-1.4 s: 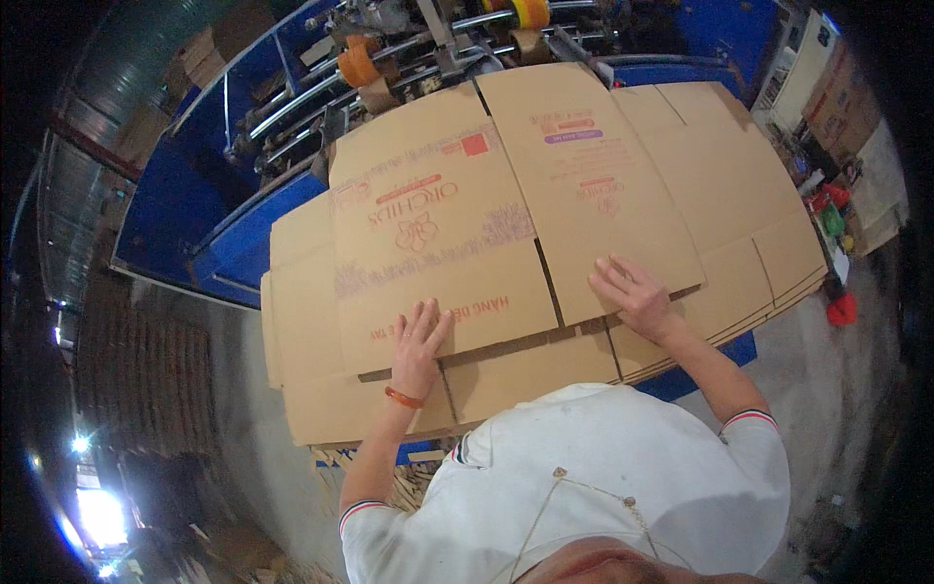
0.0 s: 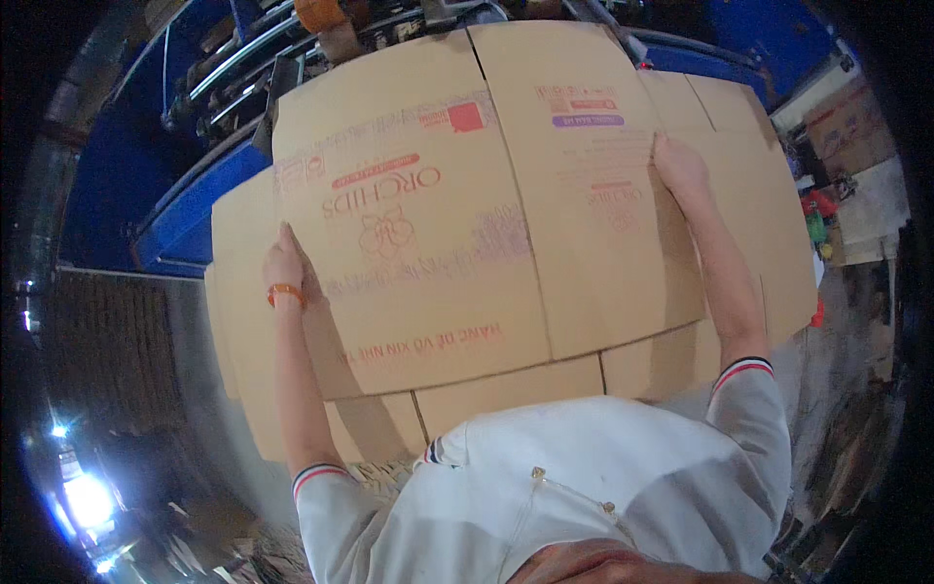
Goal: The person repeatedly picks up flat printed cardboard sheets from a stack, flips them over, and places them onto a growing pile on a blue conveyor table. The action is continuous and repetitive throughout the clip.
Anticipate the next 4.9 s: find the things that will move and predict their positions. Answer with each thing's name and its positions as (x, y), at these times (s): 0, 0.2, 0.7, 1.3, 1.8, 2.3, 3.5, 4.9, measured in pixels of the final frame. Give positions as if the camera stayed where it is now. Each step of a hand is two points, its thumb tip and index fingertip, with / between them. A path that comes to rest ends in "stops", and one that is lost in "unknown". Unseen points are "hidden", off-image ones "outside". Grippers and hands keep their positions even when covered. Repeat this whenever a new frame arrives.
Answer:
printed cardboard box blank: (489, 204) (483, 205) (479, 166) (409, 33) (409, 33) (409, 33) hidden hidden
printed cardboard box blank: (511, 387) (511, 387) (511, 387) (511, 387) (511, 387) (515, 288) (513, 332) (490, 226)
left hand: (285, 229)/(284, 252) (323, 259)/(297, 250) (427, 316)/(406, 259) (319, 309)/(270, 302) (281, 405)/(264, 416) (252, 452)/(250, 440) (307, 373)/(292, 357) (276, 213)/(293, 239)
right hand: (650, 139)/(660, 151) (609, 224)/(617, 190) (589, 278)/(600, 216) (645, 222)/(653, 188) (748, 291)/(767, 290) (741, 291)/(761, 296) (728, 300)/(745, 274) (682, 143)/(667, 150)

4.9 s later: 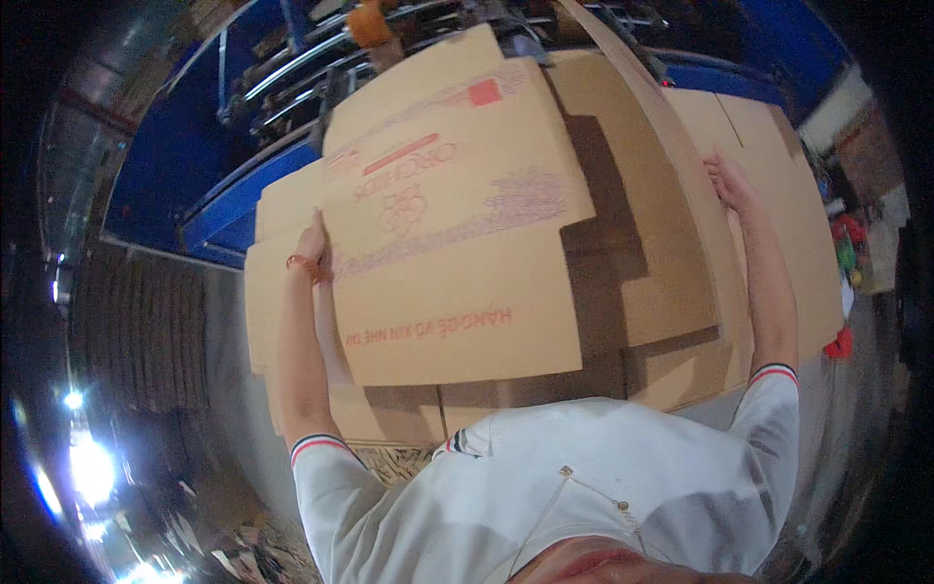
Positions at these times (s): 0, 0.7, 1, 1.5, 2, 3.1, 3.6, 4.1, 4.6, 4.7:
printed cardboard box blank: (511, 226) (519, 222) (518, 235) (518, 225) (493, 172) (446, 39) (446, 39) (446, 39) hidden hidden
printed cardboard box blank: (525, 391) (525, 391) (525, 391) (525, 391) (525, 391) (469, 262) (440, 304) (501, 274) (504, 326) (512, 324)
left hand: (312, 215)/(327, 241) (313, 225)/(313, 251) (310, 234)/(310, 265) (376, 295)/(354, 262) (433, 325)/(414, 279) (254, 329)/(248, 343) (170, 341)/(159, 323) (278, 422)/(243, 401) (253, 362)/(244, 354) (279, 359)/(269, 351)
right hand: (694, 142)/(682, 153) (683, 135)/(689, 152) (674, 143)/(685, 148) (633, 300)/(629, 262) (613, 291)/(612, 241) (663, 249)/(661, 223) (678, 271)/(681, 249) (804, 318)/(806, 316) (800, 338)/(810, 324) (769, 306)/(785, 290)

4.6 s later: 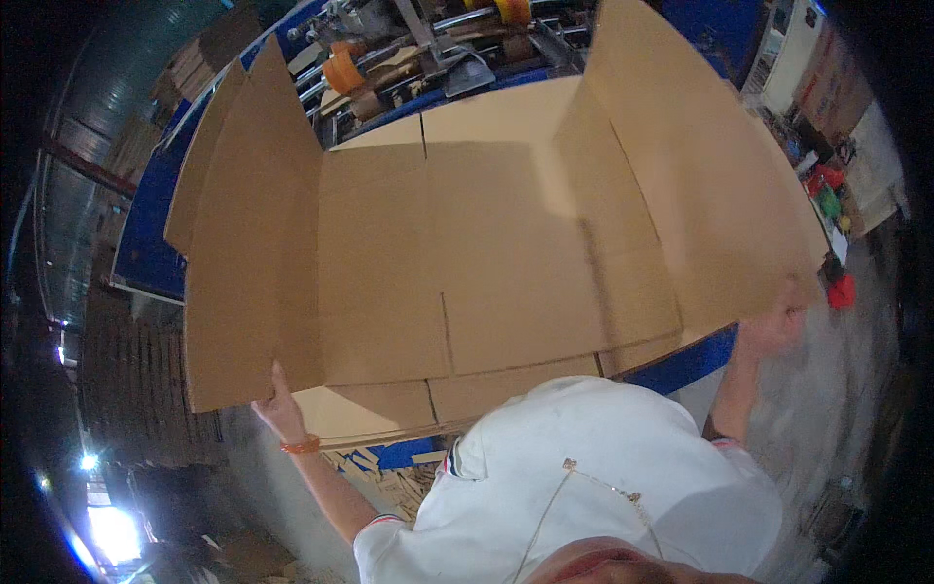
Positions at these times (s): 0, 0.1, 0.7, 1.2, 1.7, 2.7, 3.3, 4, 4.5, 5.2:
printed cardboard box blank: (482, 248) (487, 248) (500, 209) (452, 119) (411, 76) (411, 76) (411, 76) hidden hidden hidden
printed cardboard box blank: (489, 391) (489, 391) (489, 391) (489, 391) (475, 261) (466, 259) (485, 255) (487, 218) (481, 214) (500, 222)
left hand: (277, 365)/(267, 359) (301, 360)/(292, 353) (437, 337)/(457, 300) (401, 230)/(403, 202) (282, 345)/(274, 357) (190, 480)/(191, 417) (240, 364)/(223, 358) (432, 351)/(453, 317) (389, 306)/(377, 282) (325, 246)/(328, 269)
right hand: (775, 283)/(783, 269) (735, 257)/(747, 239) (572, 310)/(566, 272) (558, 152)/(560, 128) (615, 186)/(614, 170) (705, 264)/(719, 249) (789, 309)/(779, 297) (594, 307)/(586, 273) (639, 194)/(633, 179) (635, 132)/(641, 149)

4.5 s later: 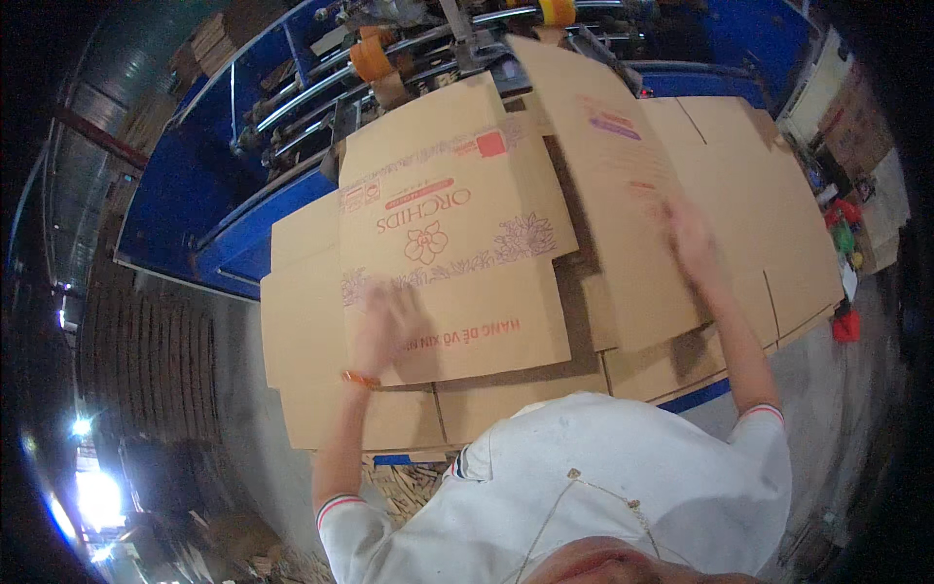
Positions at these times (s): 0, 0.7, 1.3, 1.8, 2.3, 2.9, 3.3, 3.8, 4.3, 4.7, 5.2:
printed cardboard box blank: (511, 234) (526, 237) (509, 225) (503, 200) (479, 184) (459, 114) (446, 72) (446, 72) (446, 72) (446, 72) hidden
printed cardboard box blank: (511, 391) (511, 391) (511, 391) (511, 391) (511, 391) (511, 391) (470, 287) (436, 299) (487, 293) (512, 283) (510, 296)
left hand: (403, 316)/(392, 289) (338, 244)/(340, 266) (409, 293)/(380, 269) (474, 345)/(457, 294) (465, 292)/(448, 249) (440, 185)/(408, 156) (274, 334)/(266, 350) (223, 336)/(208, 349) (265, 490)/(245, 443) (255, 379)/(243, 368) (319, 359)/(315, 352)
right hand: (670, 223)/(665, 206) (668, 153)/(672, 170) (637, 263)/(643, 226) (614, 313)/(610, 259) (604, 255)/(604, 208) (591, 133)/(603, 101) (606, 138)/(610, 114) (607, 178)/(606, 153) (745, 304)/(766, 294) (806, 332)/(797, 323) (737, 288)/(748, 265)

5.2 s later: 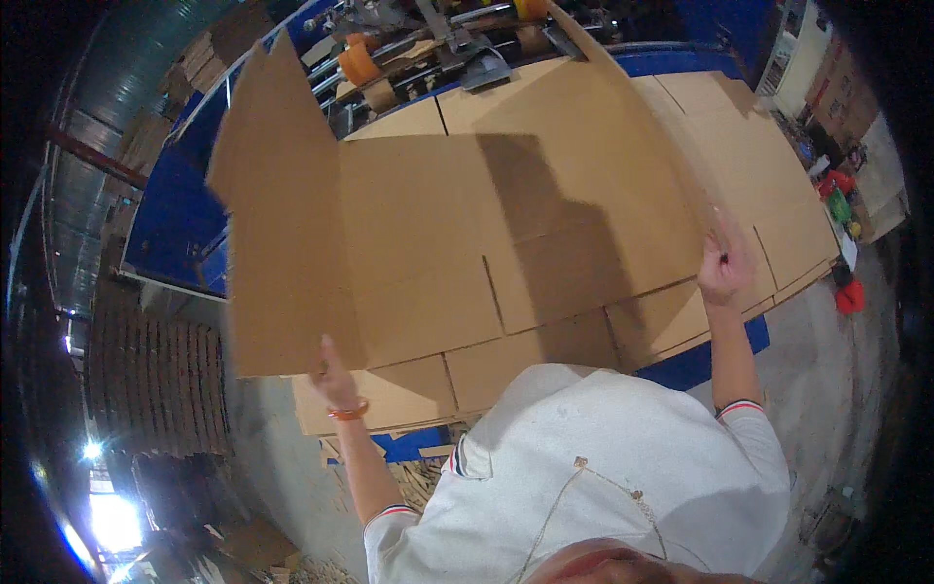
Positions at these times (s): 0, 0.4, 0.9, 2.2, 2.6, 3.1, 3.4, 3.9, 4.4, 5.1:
printed cardboard box blank: (489, 241) (511, 199) (494, 159) (427, 75) (427, 75) (427, 75) hidden hidden hidden hidden
printed cardboard box blank: (518, 353) (518, 353) (518, 353) (479, 265) (493, 259) (498, 249) (500, 243) (512, 208) (486, 128) (424, 71)
printed cardboard box blank: hidden hidden hidden hidden hidden (523, 355) (523, 355) (523, 355) (523, 355) (491, 256)
left hand: (325, 340)/(322, 334) (453, 347)/(474, 311) (428, 256)/(447, 222) (235, 344)/(226, 346) (270, 460)/(245, 420) (259, 355)/(248, 348) (308, 343)/(298, 336) (451, 340)/(480, 305) (427, 224)/(446, 191) (285, 353)/(276, 368)
right hand: (719, 240)/(726, 216) (605, 311)/(597, 276) (563, 229)/(554, 195) (648, 233)/(648, 207) (733, 273)/(755, 262) (805, 294)/(800, 285) (750, 238)/(761, 220) (598, 305)/(579, 283) (553, 183)/(534, 165) (673, 245)/(674, 223)

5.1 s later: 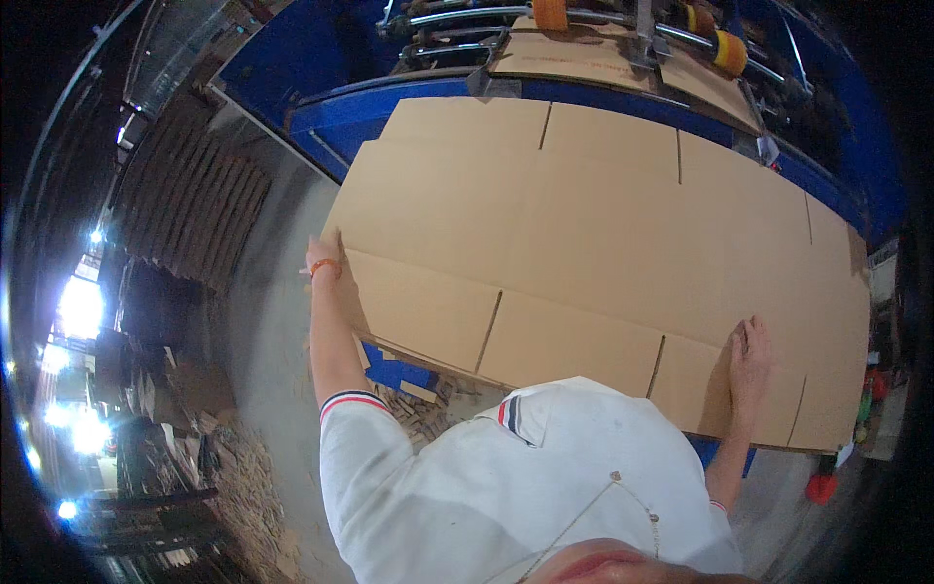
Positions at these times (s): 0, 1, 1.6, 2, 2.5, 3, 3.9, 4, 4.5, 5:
printed cardboard box blank: (584, 248) (599, 242) (638, 261) (666, 242) (649, 215) (649, 158) (611, 59) stops
left hand: (337, 229)/(318, 238) (170, 323)/(225, 214) (331, 221)/(324, 212) (416, 243)/(417, 234) (518, 303)/(559, 289) (535, 218)/(577, 203) (495, 134)/(483, 104) (401, 134)/(387, 129) (411, 149)/(399, 142) (351, 183)/(356, 203)
right hand: (739, 340)/(750, 322) (756, 377)/(774, 372) (795, 460)/(794, 446) (781, 348)/(802, 329) (655, 354)/(666, 320) (672, 259)/(677, 224) (708, 180)/(736, 167) (699, 169)/(722, 153) (726, 197)/(734, 189) (724, 191)/(729, 182)

